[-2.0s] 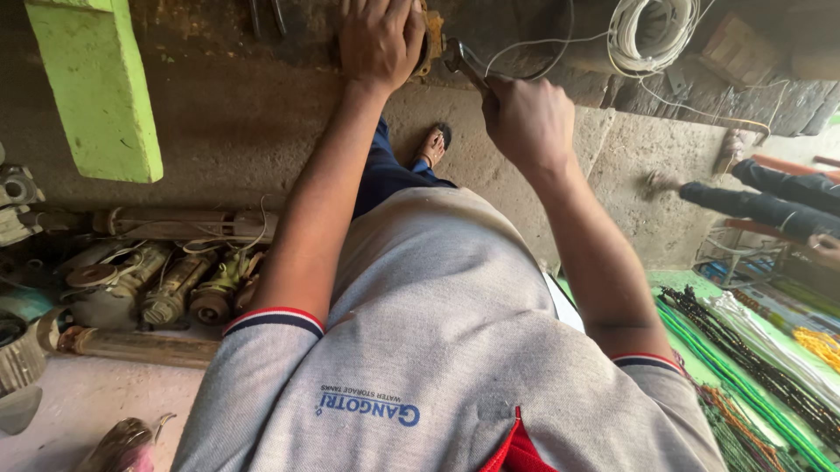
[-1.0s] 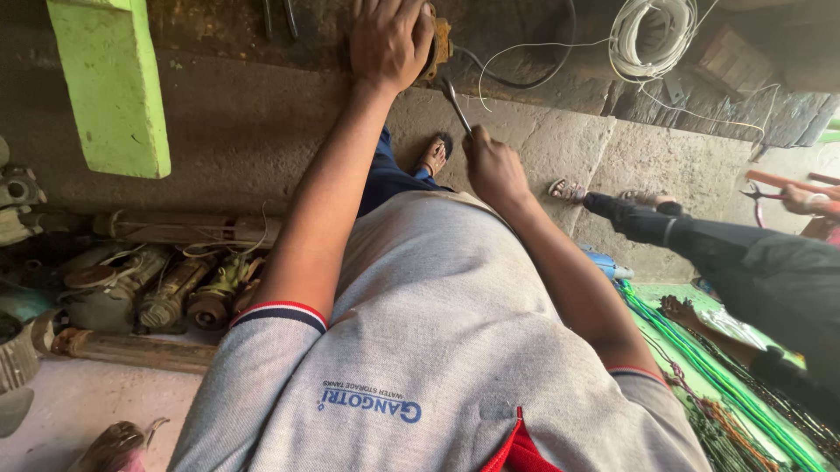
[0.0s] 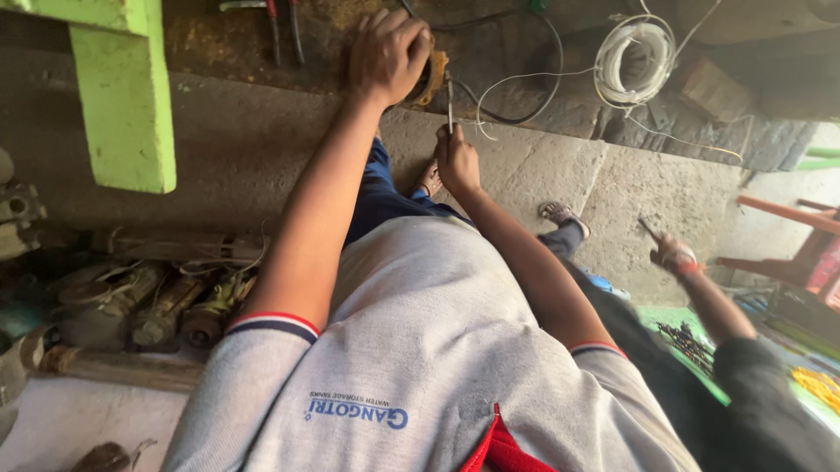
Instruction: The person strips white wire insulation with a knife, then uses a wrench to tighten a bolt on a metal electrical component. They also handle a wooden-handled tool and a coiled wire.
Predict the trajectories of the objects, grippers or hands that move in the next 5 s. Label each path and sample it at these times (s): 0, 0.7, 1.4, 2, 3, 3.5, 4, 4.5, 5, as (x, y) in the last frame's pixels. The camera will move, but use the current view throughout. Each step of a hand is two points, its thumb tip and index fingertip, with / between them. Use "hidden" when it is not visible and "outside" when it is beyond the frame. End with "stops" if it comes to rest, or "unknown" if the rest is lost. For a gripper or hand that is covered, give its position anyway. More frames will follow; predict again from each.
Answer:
steel open-end wrench: (450, 110) (471, 76) (452, 140) (463, 89) (469, 80) (461, 103) (515, 10) (542, 7) (567, 5)
rusty round metal motor end cover: (430, 75) (436, 57) (440, 57) (437, 53) (437, 57) (433, 67) stops
right hand: (444, 134)/(447, 132) (483, 85)/(496, 111) (471, 161)/(475, 156) (469, 132)/(477, 125) (497, 82)/(503, 110) (457, 134)/(468, 121) (509, 43)/(494, 51) outside (456, 71)/(464, 75)

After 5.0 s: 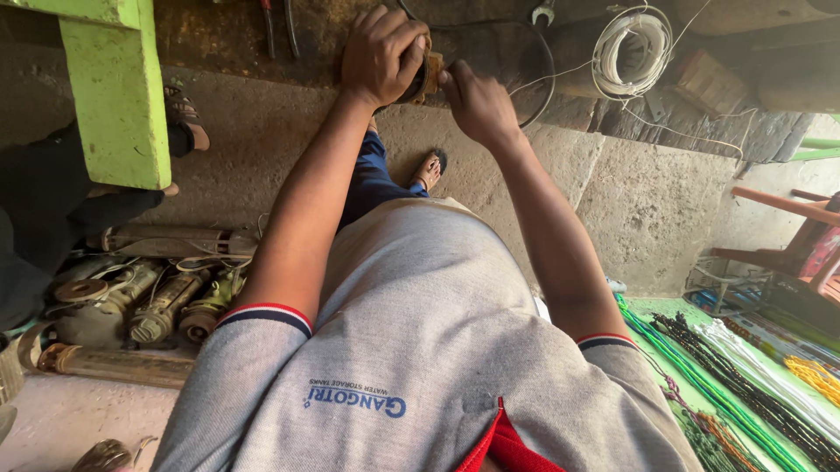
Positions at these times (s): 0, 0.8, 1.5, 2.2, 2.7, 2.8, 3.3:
long gray coiled power cable: (550, 76) (551, 81) (553, 84) (510, 56) (471, 80) (472, 84) (546, 32)
left hand: (423, 38)/(422, 31) (422, 38)/(421, 31) (423, 36)/(422, 31) (413, 65)/(423, 52) (447, 122)/(430, 120) (452, 129)/(436, 128) (469, 139)/(464, 118)
right hand: (446, 74)/(454, 78) (445, 75)/(447, 83) (444, 87)/(454, 76) (465, 115)/(461, 106) (556, 31)/outside (542, 42)/(556, 26) (530, 90)/(514, 79)

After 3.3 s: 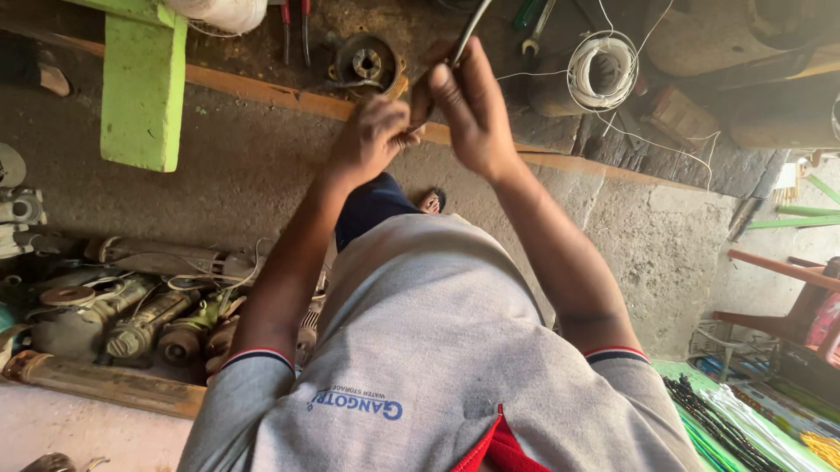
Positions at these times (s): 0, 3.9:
long gray coiled power cable: (467, 33) (459, 86)
left hand: (420, 141)/(414, 122) outside

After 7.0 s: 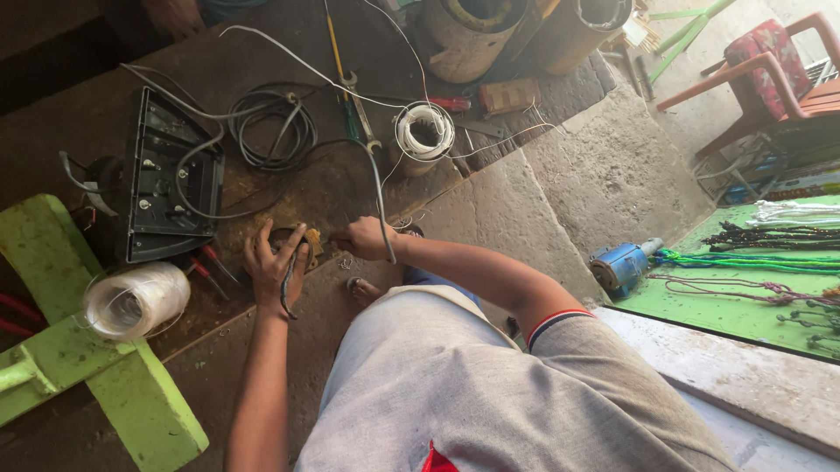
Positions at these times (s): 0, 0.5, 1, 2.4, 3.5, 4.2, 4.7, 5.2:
rusty round metal motor end cover: (294, 245) (299, 249) (299, 253) (280, 267) (288, 260) (293, 267) (302, 273) (304, 277)
long gray coiled power cable: (274, 132) (278, 135) (270, 140) (260, 166) (258, 139) (258, 145) (267, 164) (283, 175)
left hand: (308, 247)/(303, 227) (309, 248)/(305, 229) (320, 267)/(285, 222) (296, 275)/(221, 270) (279, 216)/(268, 219) (273, 203)/(265, 225) (275, 217)/(268, 231) (273, 219)/(271, 234)
right hand: (334, 244)/(330, 238) (337, 249)/(334, 244) (338, 255)/(338, 253) (308, 247)/(311, 259) (311, 257)/(319, 248) (285, 216)/(282, 243) (304, 229)/(323, 250) (316, 217)/(328, 243)

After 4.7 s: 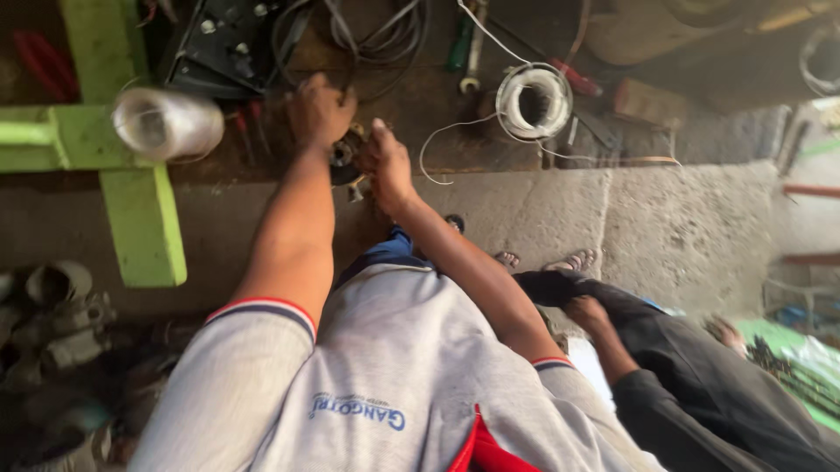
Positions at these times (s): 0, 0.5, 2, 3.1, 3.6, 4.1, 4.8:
rusty round metal motor end cover: (345, 157) (346, 163) (363, 155) (380, 135) (312, 133) stops
long gray coiled power cable: (370, 29) (380, 50) (346, 59) (393, 161) (301, 45) (301, 45) (292, 33)
left hand: (354, 91)/(340, 101) (352, 94)/(341, 107) (360, 107)/(348, 109) (380, 95)/(344, 78) (263, 208)/(244, 193) (310, 207)/(308, 177) (254, 195)/(259, 195)
right hand: (379, 123)/(384, 154) (396, 118)/(393, 151) (422, 131)/(419, 165) (422, 213)/(416, 208) (438, 261)/(434, 252) (379, 243)/(383, 230) (370, 214)/(377, 202)

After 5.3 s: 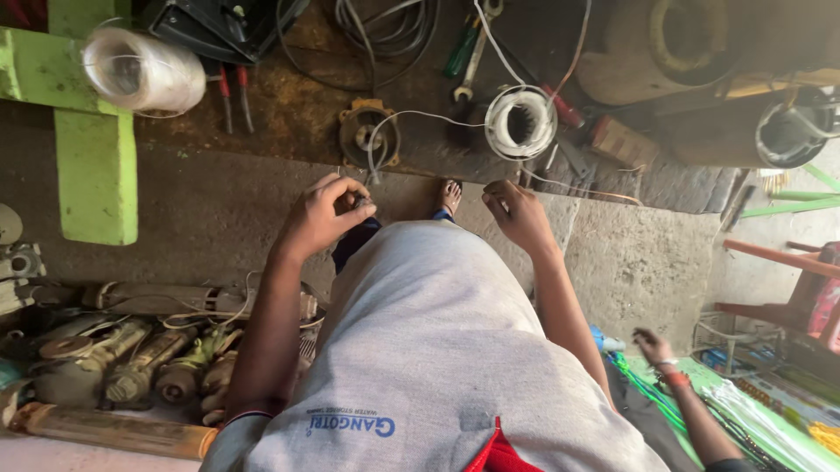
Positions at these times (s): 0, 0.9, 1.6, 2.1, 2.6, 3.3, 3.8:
long gray coiled power cable: (383, 29) outside outside outside (377, 12) (373, 31) (385, 11)
left hand: (369, 209)/(360, 201) (383, 183)/(372, 180) (355, 193)/(349, 186) (343, 190)/(339, 184) (355, 200)/(351, 191) (347, 189)/(344, 181) (358, 193)/(353, 183)
right hand: (483, 197)/(489, 189) (503, 189)/(515, 180) (498, 185)/(510, 176) (490, 177)/(513, 174) (494, 172)/(523, 169) stops

